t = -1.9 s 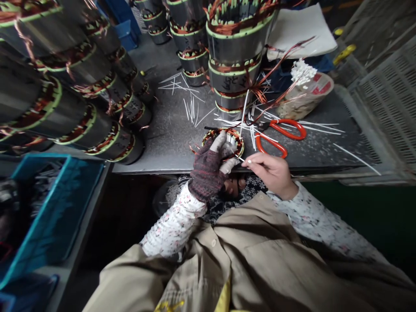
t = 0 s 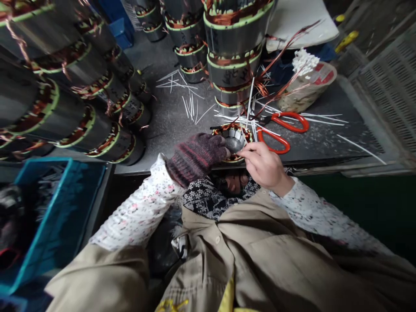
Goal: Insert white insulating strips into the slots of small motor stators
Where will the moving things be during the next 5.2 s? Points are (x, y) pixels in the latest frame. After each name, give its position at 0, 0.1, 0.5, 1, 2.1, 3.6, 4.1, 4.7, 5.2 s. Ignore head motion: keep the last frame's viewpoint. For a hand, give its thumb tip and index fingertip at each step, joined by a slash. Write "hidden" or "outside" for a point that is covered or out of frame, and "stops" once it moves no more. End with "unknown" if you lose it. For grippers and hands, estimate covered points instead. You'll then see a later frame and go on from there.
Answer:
small copper-wound motor stator: (230, 144) (232, 142) (231, 143) (223, 143) (222, 143) (222, 144) (226, 143) (223, 145) (220, 148)
red-handled scissors: (276, 129) (276, 129) (276, 129) (276, 129) (276, 129) (276, 129) (276, 129) (274, 130) (261, 145)
white insulating strip: hidden hidden (307, 73) (269, 143) (248, 153) (248, 155) (256, 144) (246, 157) (246, 157)
left hand: (227, 156)/(225, 156) (228, 156)/(231, 156) (238, 162)/(232, 159) (240, 159)/(235, 154) (235, 154)/(235, 136) (239, 154)/(242, 147) (243, 160)/(234, 160) (242, 164)/(233, 148) (235, 167)/(229, 154)
right hand: (246, 161)/(233, 159) (250, 153)/(241, 153) (304, 81)/(308, 81) (272, 184)/(267, 187) (250, 153)/(246, 163) (252, 152)/(260, 167) (263, 131)/(272, 148) (286, 134)/(273, 119) (252, 140)/(249, 130)

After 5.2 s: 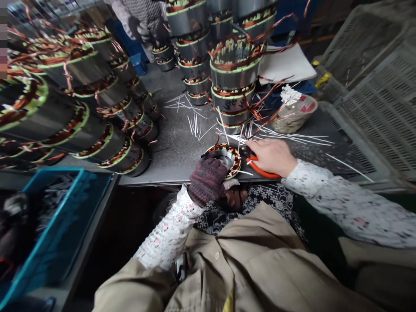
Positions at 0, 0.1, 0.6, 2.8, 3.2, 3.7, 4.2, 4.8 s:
small copper-wound motor stator: (222, 162) (223, 162) (223, 161) (174, 136) stops
small copper-wound motor stator: (235, 67) (235, 67) (235, 67) (235, 67) (226, 156) stops
red-handled scissors: (259, 161) (262, 160) (272, 172) (283, 152) stops
white insulating strip: hidden hidden hidden hidden (249, 178) (249, 177) (250, 179) (243, 169)
left hand: (236, 181)/(230, 168) (237, 181)/(229, 167) (235, 180)/(231, 166) (232, 197)/(231, 187) (239, 172)/(233, 164) (241, 171)/(236, 151) (241, 171)/(235, 148) (236, 166)/(235, 151)
right hand: (251, 156)/(248, 147) (254, 155)/(250, 148) (263, 174)/(252, 162) unknown

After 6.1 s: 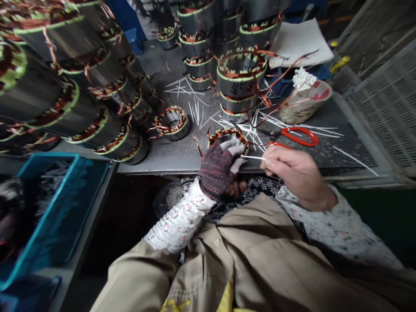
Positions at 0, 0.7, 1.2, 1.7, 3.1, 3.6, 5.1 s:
small copper-wound motor stator: (229, 146) (237, 149) (242, 149) (233, 150) (228, 148) (229, 148) (235, 150)
white insulating strip: (252, 158) (252, 142) (263, 117) (263, 117) (263, 117) (263, 117) hidden
white insulating strip: hidden hidden hidden (314, 81) (244, 160) (245, 161) (258, 117)
left hand: (241, 160)/(242, 147) (247, 169)/(253, 146) (234, 163)/(241, 164) (243, 166)/(239, 161) (242, 160)/(246, 152) (242, 162)/(247, 152) (238, 165)/(246, 156)
right hand: (253, 161)/(257, 175) (246, 152)/(247, 154) (262, 152)/(262, 156) (310, 90)/(309, 92) (248, 157)/(251, 166) (248, 159)/(252, 169) (255, 151)/(252, 155)

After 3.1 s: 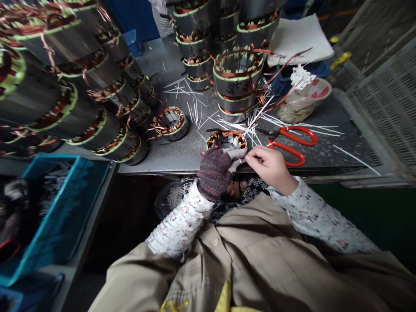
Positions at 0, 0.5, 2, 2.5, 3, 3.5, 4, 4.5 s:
small copper-wound motor stator: (226, 147) (227, 147) (233, 148) (232, 147) (232, 145) (234, 148) (236, 151) (236, 150)
white insulating strip: (242, 159) (244, 160) (254, 115) stops
white insulating strip: hidden hidden hidden hidden hidden (314, 83) (322, 128) (258, 146)
left hand: (241, 160)/(245, 151) (240, 161)/(245, 151) (236, 164)/(245, 155) (232, 158)/(228, 154) (234, 153)/(235, 155) (243, 164)/(236, 160) (242, 172)/(238, 165) (238, 164)/(244, 160)
right hand: (246, 157)/(250, 166) (247, 158)/(251, 168) (253, 150)/(251, 154) (244, 163)/(234, 160) (245, 156)/(245, 158) (307, 90)/(309, 91) (310, 177)/(291, 177) (253, 172)/(249, 175)

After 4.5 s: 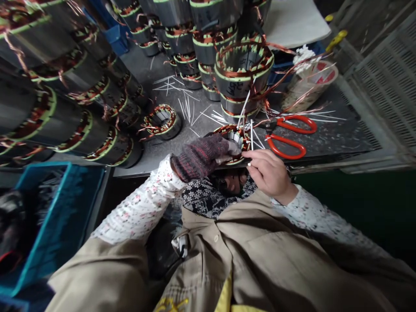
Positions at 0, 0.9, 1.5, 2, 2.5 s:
white insulating strip: (252, 139) (252, 170) (245, 158) (245, 159) (257, 157)
left hand: (232, 159)/(238, 155) (241, 163)/(239, 154) (237, 157)/(234, 131) (242, 160)/(249, 151) (240, 157)/(246, 151)
right hand: (248, 167)/(244, 169) (267, 181)/(268, 194) (245, 158)/(241, 164) (245, 158)/(249, 169) (264, 161)/(261, 173)

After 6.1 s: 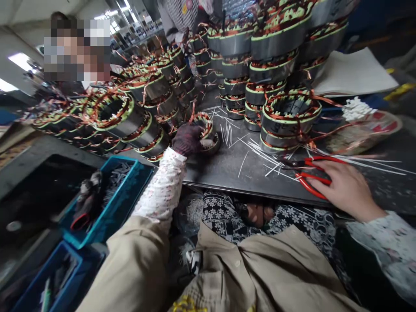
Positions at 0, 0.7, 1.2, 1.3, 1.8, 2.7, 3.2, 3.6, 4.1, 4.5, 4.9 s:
small copper-wound motor stator: (202, 129) (202, 120) stops
small copper-wound motor stator: (291, 115) (294, 113) (245, 164) stops
white insulating strip: hidden hidden (351, 159) (351, 156) (369, 156) (271, 191) (272, 189) (264, 182) (259, 175) (270, 173) (261, 177)
left hand: (216, 140)/(205, 133) (303, 135)/(303, 115) (260, 183)/(255, 171) (260, 183)/(255, 171) (266, 216)/(265, 209) (260, 181)/(258, 159) (262, 181)/(253, 155) (261, 182)/(252, 156) (258, 177)/(259, 173) stops
right hand: (310, 175)/(309, 164) (307, 174)/(306, 161) (353, 150)/(347, 149) (361, 144)/(355, 144) (363, 130)/(366, 128) (287, 197)/(286, 211) (290, 196)/(292, 214) (268, 182)/(269, 192) (260, 175)/(265, 185) (264, 178)/(266, 186) (259, 176)/(265, 184)

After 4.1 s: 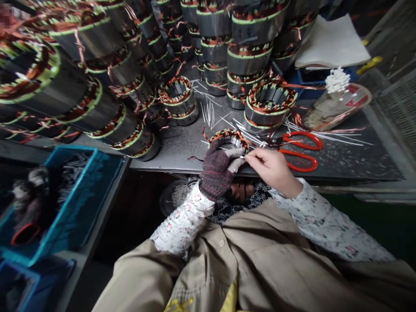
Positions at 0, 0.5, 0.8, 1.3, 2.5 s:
small copper-wound motor stator: (229, 147) (228, 149) (228, 149) (227, 149) (239, 153)
white insulating strip: (244, 157) (255, 153) (245, 159) (254, 157) (270, 149)
left hand: (243, 159)/(244, 155) (242, 159)/(245, 154) (243, 160)/(246, 154) (243, 163)/(239, 140) (227, 165)/(235, 166)
right hand: (244, 157)/(250, 167) (250, 159)/(251, 168) (244, 157)/(249, 166) (261, 159)/(260, 173) (308, 145)/(298, 150)

